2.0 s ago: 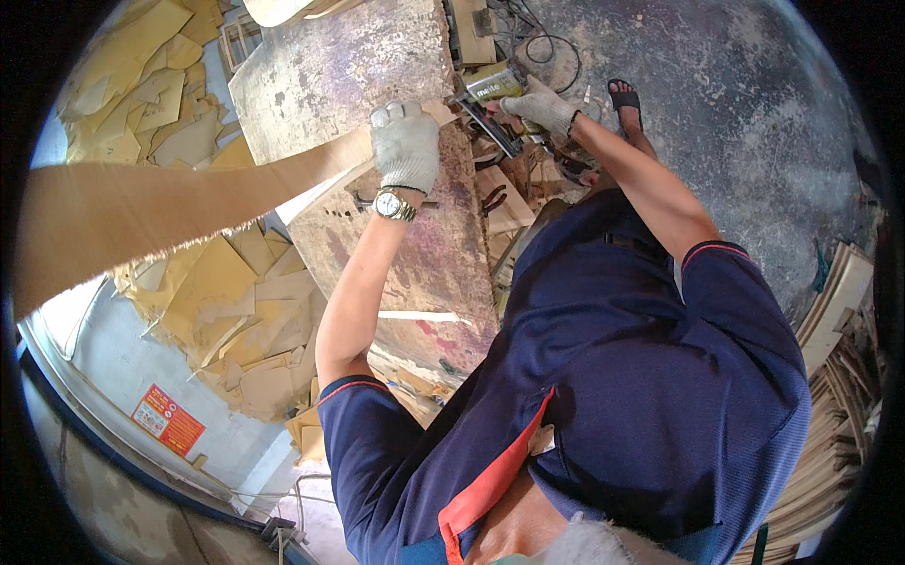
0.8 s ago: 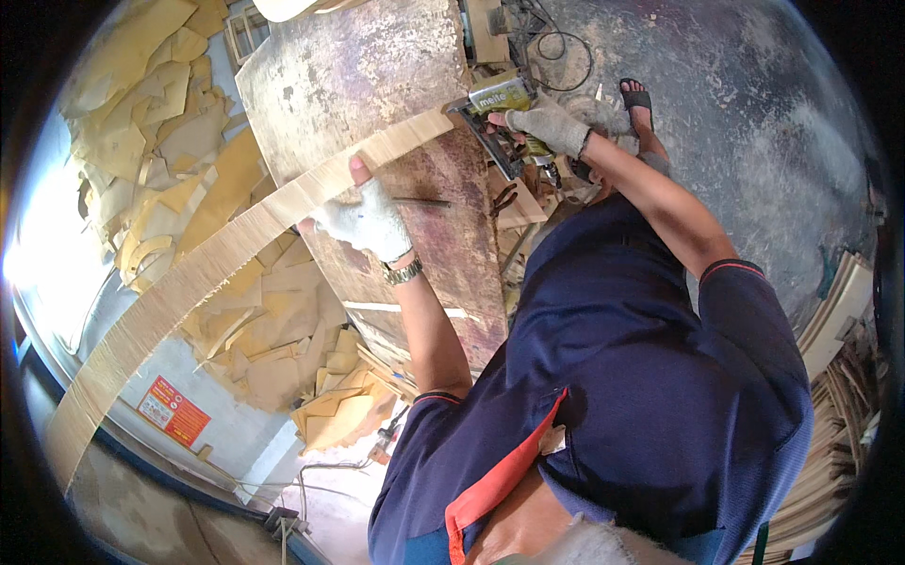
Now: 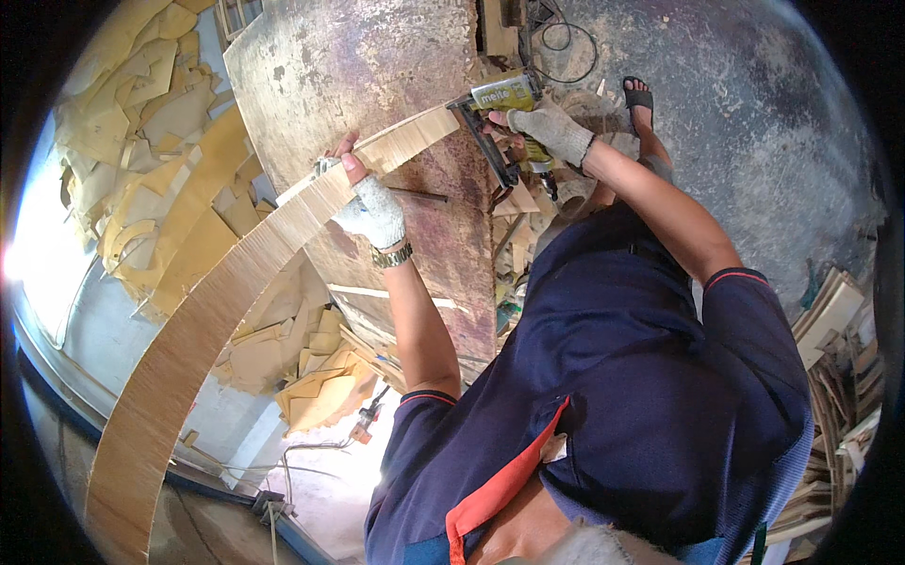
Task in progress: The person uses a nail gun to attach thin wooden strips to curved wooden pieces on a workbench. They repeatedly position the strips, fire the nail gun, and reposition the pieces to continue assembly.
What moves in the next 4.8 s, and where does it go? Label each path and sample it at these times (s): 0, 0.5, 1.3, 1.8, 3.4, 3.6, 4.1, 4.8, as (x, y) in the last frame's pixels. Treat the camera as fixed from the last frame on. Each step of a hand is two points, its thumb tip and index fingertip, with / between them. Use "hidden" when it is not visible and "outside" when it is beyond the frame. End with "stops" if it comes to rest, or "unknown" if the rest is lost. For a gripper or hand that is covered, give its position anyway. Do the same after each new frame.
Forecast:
yellow-green nail gun: (503, 110) (496, 115) (519, 118) (514, 115) (500, 131) (492, 135) (472, 146) (480, 114)
thin wide veneer strip: (233, 285) (234, 295) (211, 252) (200, 218) (197, 226) (198, 228) (198, 240) (201, 257)
curved wooden panel with dark stripe: (375, 145) (369, 151) (391, 136) (333, 169) (323, 181) (322, 177) (319, 180) (319, 190)
left hand: (347, 151)/(353, 139) (348, 149)/(352, 136) (352, 132)/(354, 128) (354, 125)/(363, 121) (351, 130)/(358, 116) (354, 126)/(352, 104) (355, 129)/(349, 104) (354, 132)/(341, 111)
right hand: (488, 118)/(482, 109) (477, 128)/(470, 121) (509, 123)/(500, 126) (508, 120)/(497, 120) (488, 142)/(481, 142) (480, 146)/(474, 146) (462, 160)/(456, 156) (470, 123)/(460, 124)

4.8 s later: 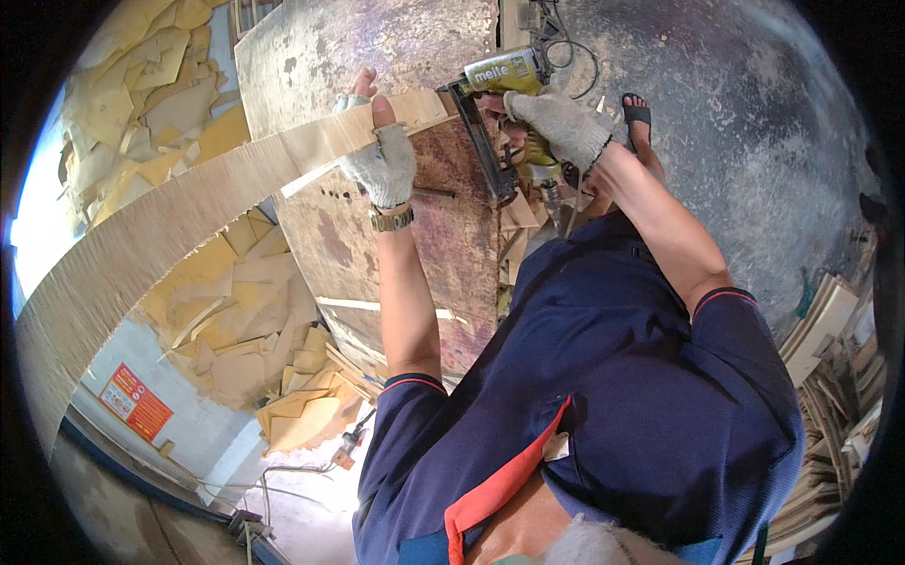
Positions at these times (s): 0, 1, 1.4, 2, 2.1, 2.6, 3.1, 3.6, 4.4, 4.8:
yellow-green nail gun: (503, 93) (496, 109) (498, 106) (593, 2) outside outside hidden hidden hidden hidden
thin wide veneer strip: (191, 209) (192, 214) (182, 204) (631, 42) (655, 32) outside (338, 228) (400, 238) stops
curved wooden panel with dark stripe: (325, 169) (329, 169) (324, 166) (357, 144) (357, 144) (357, 144) (357, 144) (357, 144) (364, 100) (361, 90)
left hand: (377, 95)/(366, 74) (367, 103)/(347, 68) (385, 98)/(356, 69) (472, 100)/(444, 67) (494, 109)/(469, 74) (532, 136)/(520, 133) (455, 225)/(472, 216) (460, 236)/(475, 224) (468, 238)/(483, 230) (471, 243)/(488, 235)
right hand: (494, 99)/(482, 103) (473, 128)/(466, 128) (489, 125)/(476, 114) (562, 12)/(562, 17) (584, 3)/(584, 7) outside (477, 18)/(456, 5) (560, 14)/(528, 3) (457, 29)/(464, 39) (426, 37)/(436, 58)

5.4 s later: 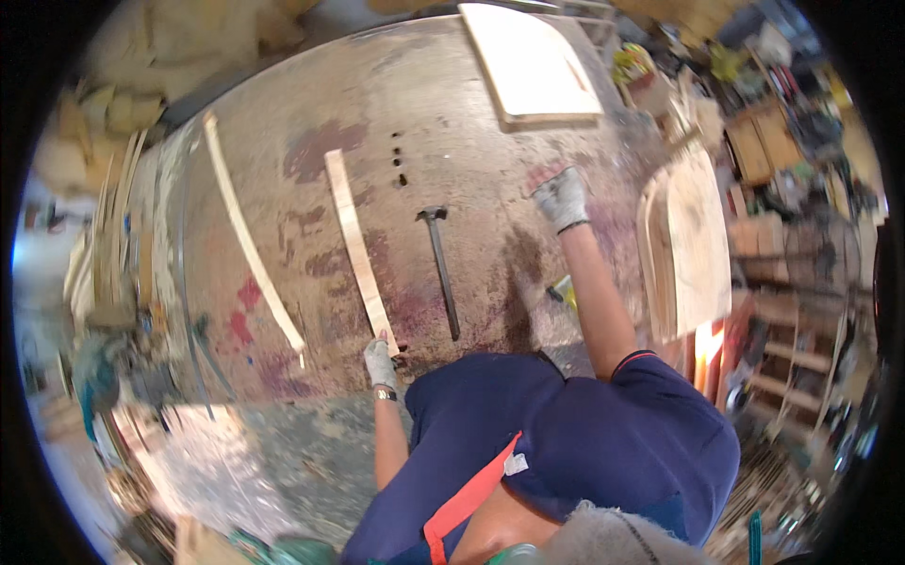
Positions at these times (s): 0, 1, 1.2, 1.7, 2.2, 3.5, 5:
thin wide veneer strip: (355, 251) (338, 249) (332, 251) (352, 266) (352, 266) (352, 266) (468, 353)
curved pale wooden panel: (696, 237) (692, 249) (691, 254) (684, 264) (652, 343) (509, 310) (563, 335)
left hand: (379, 328)/(391, 336) (343, 321)/(338, 321) (334, 315)/(314, 320) (457, 287)/(432, 271) (617, 323)/(613, 321) (539, 325)/(514, 306) (497, 397)/(503, 392)
right hand: (565, 162)/(550, 164) (661, 300)/(659, 306) (660, 306)/(652, 304) (649, 309)/(642, 305) (615, 406)/(600, 400) (549, 378)/(534, 364) (528, 428)/(517, 415)

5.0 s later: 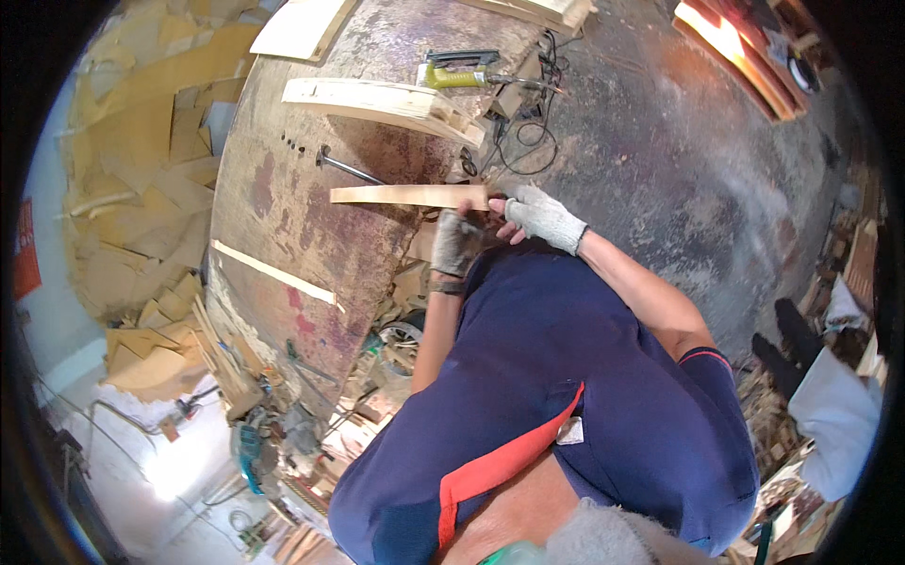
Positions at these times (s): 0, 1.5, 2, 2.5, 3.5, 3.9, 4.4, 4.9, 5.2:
thin wide veneer strip: (410, 195) (284, 117) (275, 107) (288, 93) (283, 83) (280, 88) (276, 107) (262, 125) (263, 129)
left hand: (466, 206)/(471, 199) (388, 119)/(379, 136) (492, 157)/(499, 145) (441, 133)/(441, 131) (447, 136)/(450, 130) (446, 138)/(448, 131) (454, 139)/(456, 129) (460, 149)/(462, 139) (454, 142)/(454, 135)
right hand: (495, 204)/(491, 205) (465, 147)/(467, 134) (462, 139)/(462, 131) (484, 131)/(481, 123) (462, 144)/(464, 133) (464, 145)/(461, 127) (468, 151)/(466, 129) (448, 86)/(440, 78) (458, 84)/(456, 73)

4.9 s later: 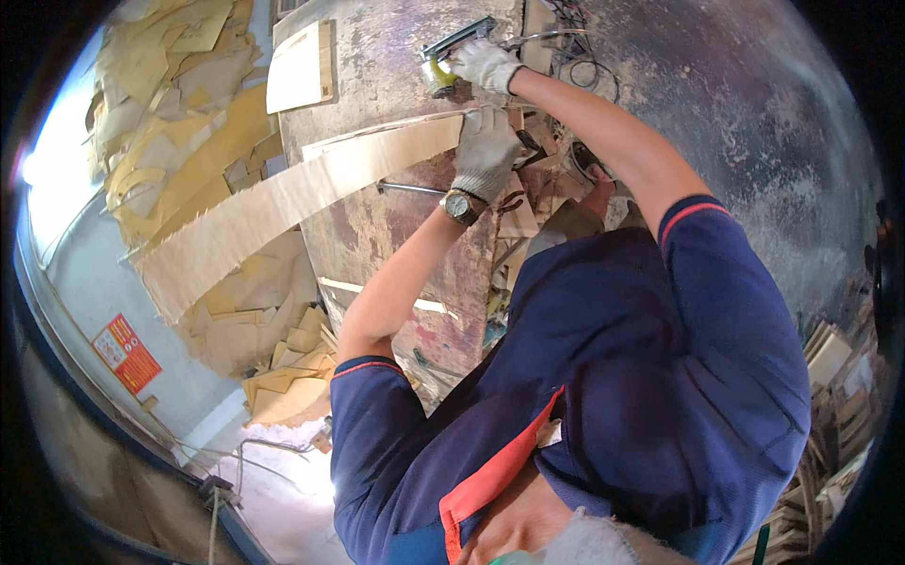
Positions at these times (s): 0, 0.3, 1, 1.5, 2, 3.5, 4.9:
yellow-green nail gun: (450, 59) (473, 57) (568, 118) (547, 127) (549, 133) (542, 127) (526, 139)
thin wide veneer strip: (304, 191) (310, 192) (313, 168) (311, 170) (310, 159) (321, 155) (299, 169)
curved pale wooden panel: (385, 134) (385, 134) (385, 134) (385, 134) (385, 134) (432, 127) (423, 135)
left hand: (503, 139)/(501, 126) (494, 134)/(491, 126) (486, 140)/(481, 129) (486, 133)/(483, 131) (486, 129)/(483, 127) (417, 114)/(404, 94) (414, 124)/(406, 107)
right hand: (466, 70)/(454, 65) (475, 63)/(466, 52) (559, 128)/(557, 121) (538, 136)/(538, 139) (543, 142)/(539, 142) (532, 125)/(522, 128) (516, 142)/(507, 145)

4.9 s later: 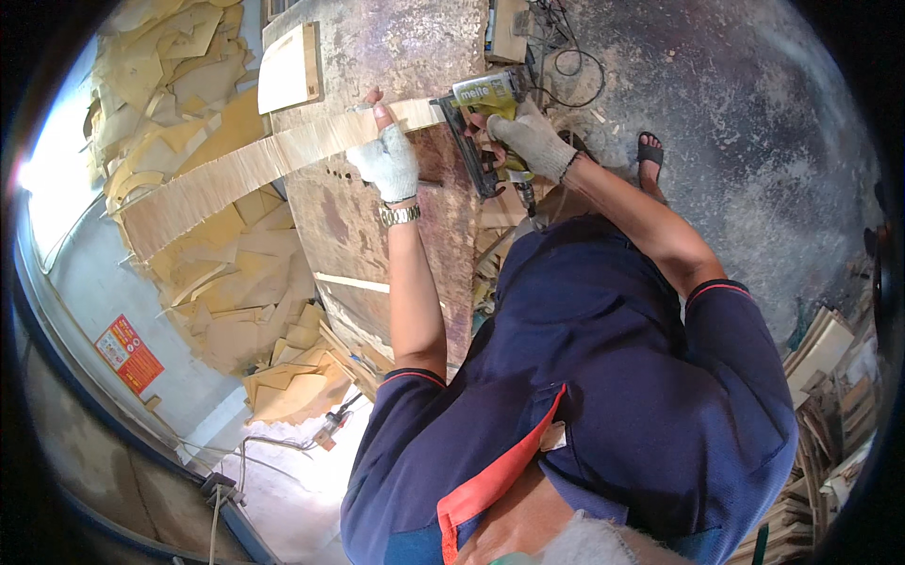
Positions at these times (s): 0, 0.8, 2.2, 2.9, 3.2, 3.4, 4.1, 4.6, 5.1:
yellow-green nail gun: (484, 113) (509, 115) (507, 102) (493, 114) (493, 112) (485, 114) (478, 97) (472, 92) (464, 108)
thin wide veneer strip: (276, 155) (279, 144) (309, 73) (270, 119) (269, 125) (268, 127) stops
curved pale wooden panel: (396, 120) (404, 115) (339, 122) (336, 133) (334, 135) stops
left hand: (379, 107)/(372, 93) (378, 96)/(373, 85) (391, 68)/(386, 82) (386, 87)/(382, 77) (383, 90)/(380, 75) (376, 90)/(375, 69) (376, 93)/(339, 76) stops
right hand: (478, 118)/(471, 122) (506, 127)/(501, 127) (501, 99)/(493, 97) (482, 124)/(479, 122) (480, 120)/(477, 120) (478, 120)/(471, 121) (466, 101)/(465, 112) (456, 101)/(459, 111) (451, 119)/(447, 124)

